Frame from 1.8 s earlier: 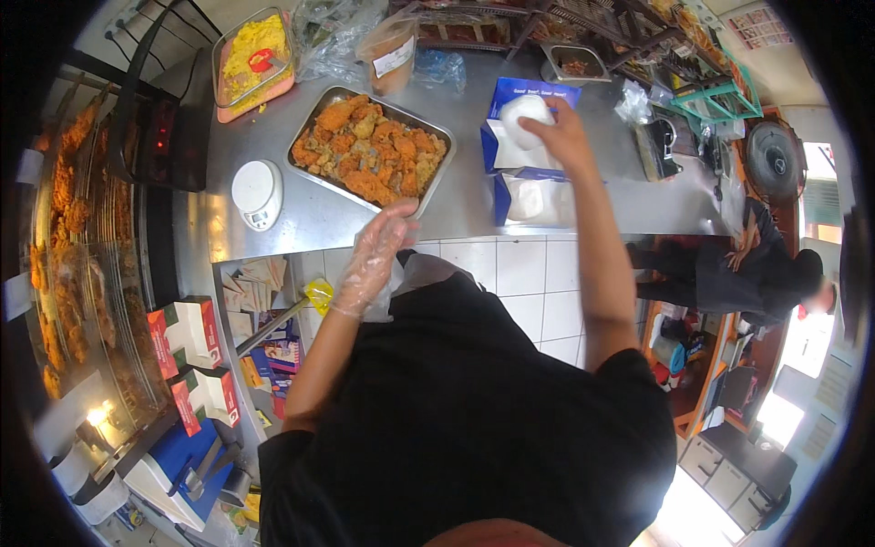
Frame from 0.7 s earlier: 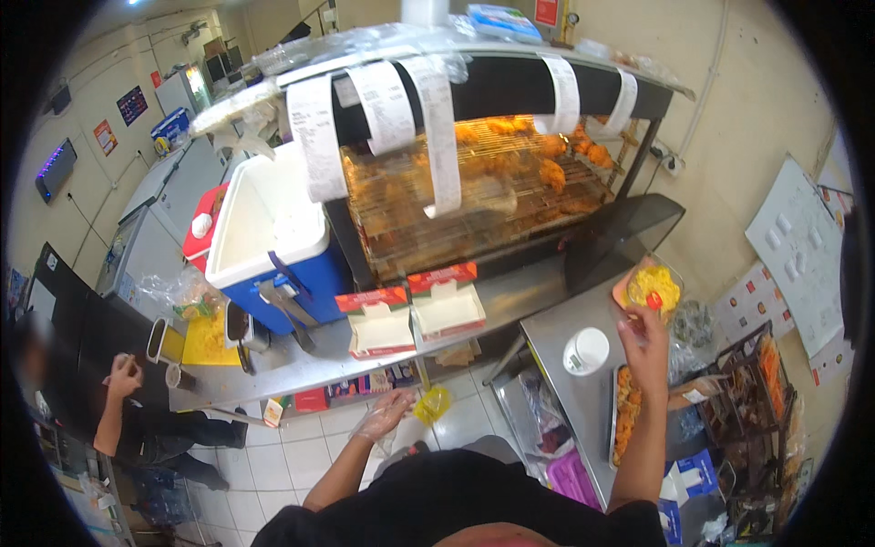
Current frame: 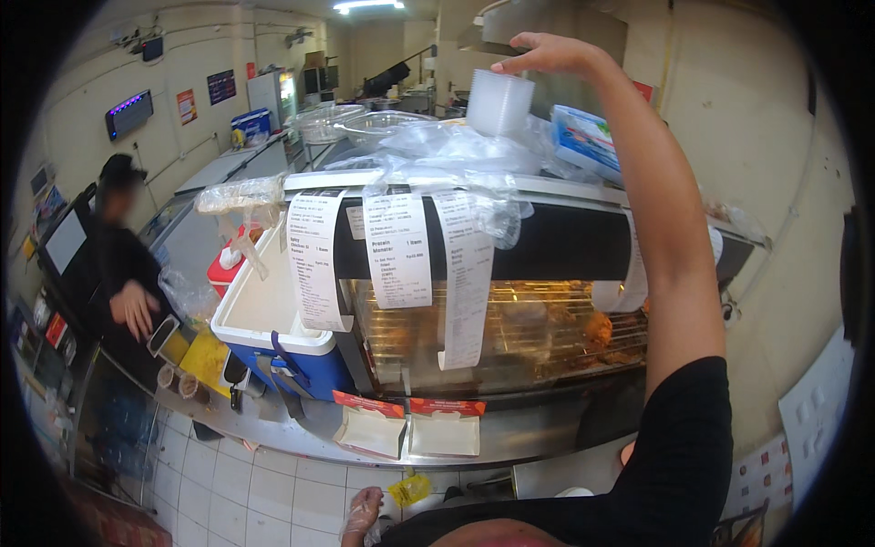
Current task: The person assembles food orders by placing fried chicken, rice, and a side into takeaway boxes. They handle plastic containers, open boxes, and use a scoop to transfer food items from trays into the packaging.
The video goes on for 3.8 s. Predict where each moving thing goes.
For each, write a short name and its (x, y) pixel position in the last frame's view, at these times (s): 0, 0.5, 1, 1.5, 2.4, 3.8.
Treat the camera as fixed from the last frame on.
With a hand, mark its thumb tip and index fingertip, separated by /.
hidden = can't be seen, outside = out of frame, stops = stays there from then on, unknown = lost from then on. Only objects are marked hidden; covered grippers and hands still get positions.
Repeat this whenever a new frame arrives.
stack of clear plastic containers: (499, 103) (502, 98) (499, 95) (501, 96) (486, 89) (511, 110)
left hand: (379, 489)/(380, 492) (377, 477)/(370, 474) (390, 486)/(382, 480) (386, 486)/(378, 481) (342, 481)/(321, 442) (526, 55)/(492, 16)
right hand: (498, 71)/(511, 40) (504, 67)/(512, 51) (500, 66)/(503, 49) (504, 60)/(503, 58) (495, 54)/(495, 41) (510, 12)/(499, 23)

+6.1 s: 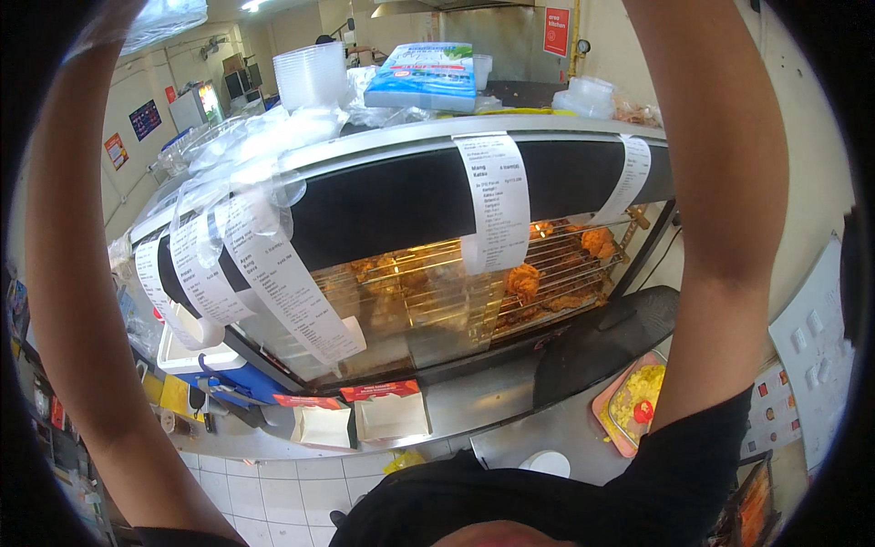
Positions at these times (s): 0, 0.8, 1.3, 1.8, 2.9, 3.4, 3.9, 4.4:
small clear plastic container: hidden hidden hidden hidden (519, 271) (527, 277) (525, 278) (557, 219)
printed order receipt: (498, 201) (498, 201) (498, 201) (498, 201) (471, 208) (476, 212) (498, 196) (493, 216)

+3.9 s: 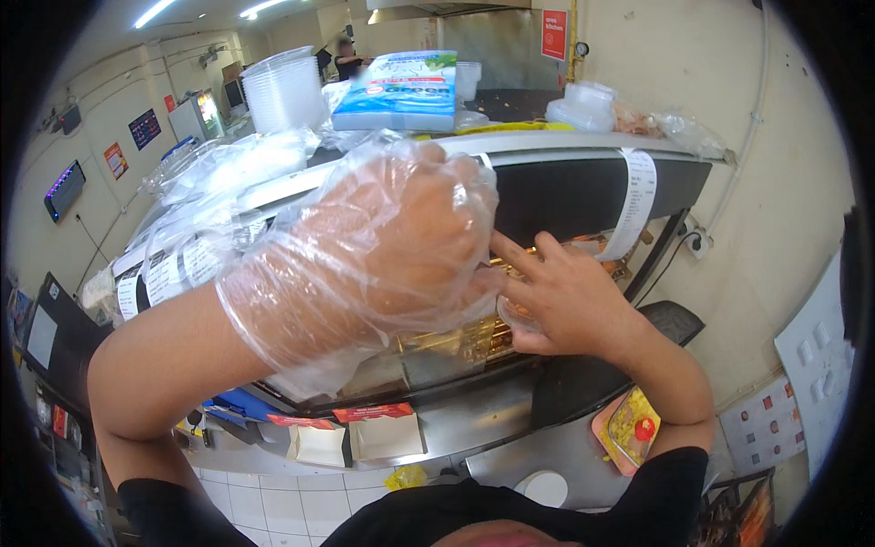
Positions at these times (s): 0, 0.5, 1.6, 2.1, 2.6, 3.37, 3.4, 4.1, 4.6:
small clear plastic container: (518, 309) (550, 255) (530, 217) (453, 432) (394, 473) (411, 480) (411, 480) (397, 475) (412, 509)
clear plastic lid: hidden hidden hidden hidden (577, 104) (579, 106) (577, 106) (612, 22) (494, 473)
printed order receipt: (485, 226) (474, 253) (506, 241) stops
left hand: (474, 270)/(485, 188) (442, 245)/(463, 155) (447, 210)/(439, 107) (423, 440)/(479, 382) (369, 481)/(411, 442) (393, 492)/(428, 450) (393, 492)/(428, 450) (376, 479)/(404, 441) (409, 497)/(427, 481)
right hand: (526, 325)/(479, 265) (549, 281)/(516, 181) (520, 243)/(526, 148) (524, 381)/(547, 230) (571, 124)/(585, 93) (574, 123)/(604, 110) (575, 123)/(605, 110) (603, 25)/(609, 23) (513, 477)/(498, 453)

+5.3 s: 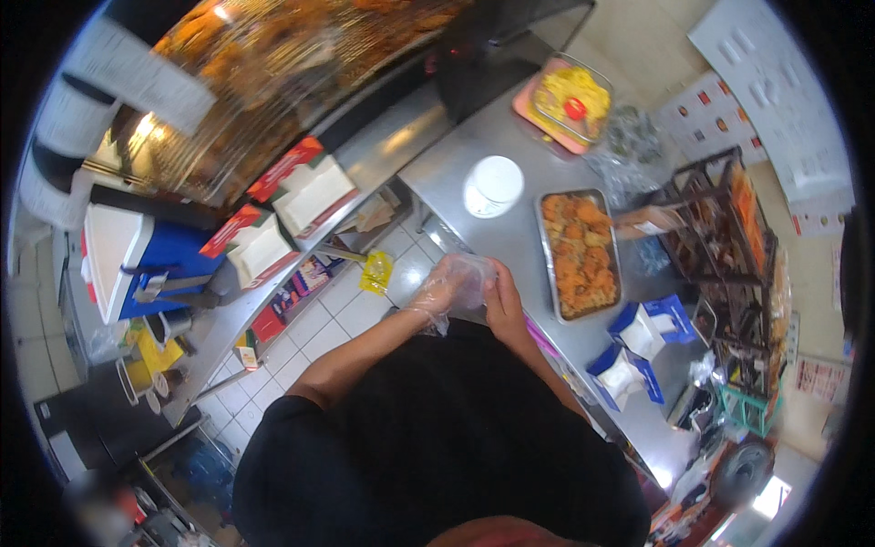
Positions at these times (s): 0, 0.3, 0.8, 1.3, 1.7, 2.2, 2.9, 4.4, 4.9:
small clear plastic container: (469, 280) (500, 254) (518, 237) (518, 237) (518, 237) (520, 238) (428, 234) (214, 329) (216, 327)
clear plastic lid: (474, 280) (502, 252) (517, 236) (517, 236) (517, 236) (518, 237) (427, 231) (212, 328) (218, 322)
left hand: (467, 273)/(469, 261) (489, 248)/(488, 231) (487, 205)/(483, 200) (496, 165)/(496, 162) (473, 166)/(473, 166) (351, 313)/(351, 308) (289, 386)/(293, 377) (206, 366)/(212, 358) (245, 330)/(222, 300)
right hand: (490, 280)/(488, 262) (516, 275)/(526, 260) (603, 224)/(610, 217) (576, 147)/(583, 143) (542, 230)/(546, 217) (511, 247)/(518, 209) (427, 247)/(426, 211) (184, 299)/(189, 294) (178, 312)/(183, 307)

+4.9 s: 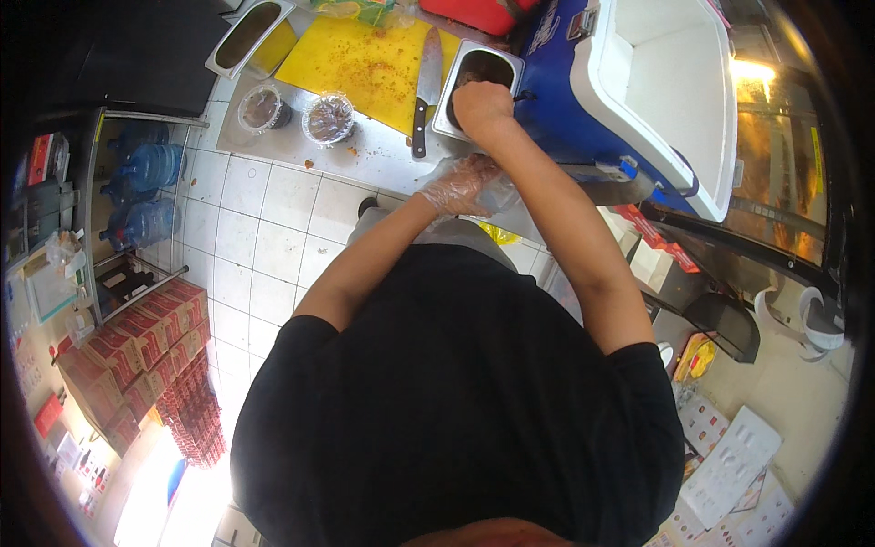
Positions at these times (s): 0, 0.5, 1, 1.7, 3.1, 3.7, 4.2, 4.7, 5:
small clear plastic container: (495, 194) (490, 194) (484, 194) (457, 194) (414, 138) (396, 126) (392, 138) (384, 111) (432, 73)
clear plastic lid: (498, 191) (493, 192) (489, 193) (515, 202) (486, 187) stops
black serving spoon: hidden (463, 111) (463, 111) (463, 111) hidden hidden (453, 133) (479, 114) (471, 83)
left hand: (487, 216)/(501, 165) (481, 221)/(491, 178) (477, 217)/(494, 164) (462, 224)/(474, 182) (430, 159)/(449, 142) (395, 138)/(420, 127) (384, 123)/(416, 122) (364, 90)/(393, 92) (388, 41)/(450, 45)
right hand: (466, 106)/(469, 106) (462, 174)/(463, 159) (483, 218)/(493, 180) (506, 227)/(529, 193) (471, 121)/(473, 126) (445, 131)/(456, 129) (464, 141)/(459, 135) (498, 130)/(494, 121) (498, 108)/(498, 84)

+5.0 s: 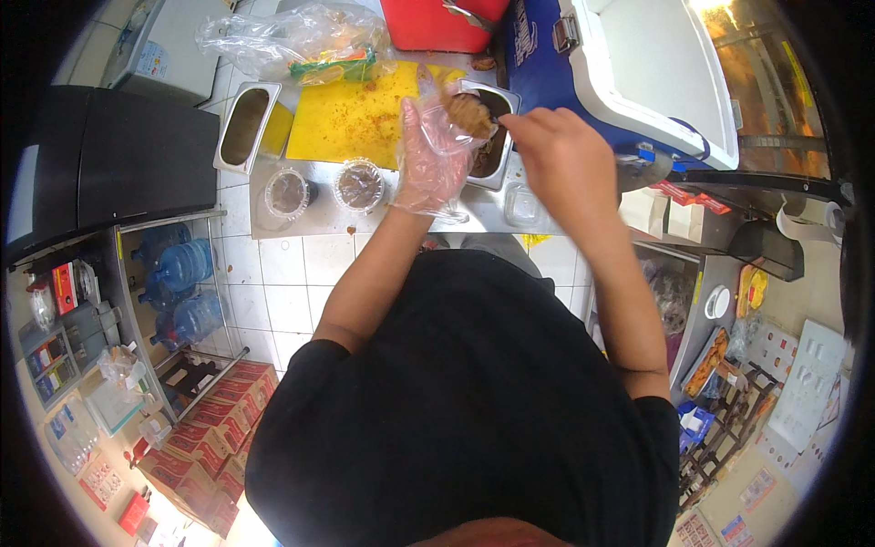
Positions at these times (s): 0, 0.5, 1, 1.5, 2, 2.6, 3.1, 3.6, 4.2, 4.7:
small clear plastic container: (453, 126) (442, 146) (416, 180) (421, 179) (411, 178) (434, 158) (405, 179) (541, 276) (659, 395) (662, 398)
black serving spoon: (487, 120) (455, 144) (462, 157) (467, 167) (493, 151) (462, 138) (484, 145) hidden hidden hidden
left hand: (393, 100)/(450, 85) (386, 125)/(442, 111) (371, 166)/(416, 150) (377, 165)/(419, 150) (377, 156)/(409, 148) (376, 139)/(443, 119) (358, 160)/(414, 144) (504, 240)/(529, 227) (684, 359)/(675, 350) (681, 383)/(683, 385)
right hand: (522, 140)/(513, 116) (497, 161)/(479, 146) (478, 160)/(481, 161) (486, 160)/(484, 160) (508, 161)/(503, 157) (499, 172)/(483, 152) (502, 163)/(501, 162) (552, 324)/(605, 263) (652, 389)/(669, 398) (660, 389)/(667, 406)

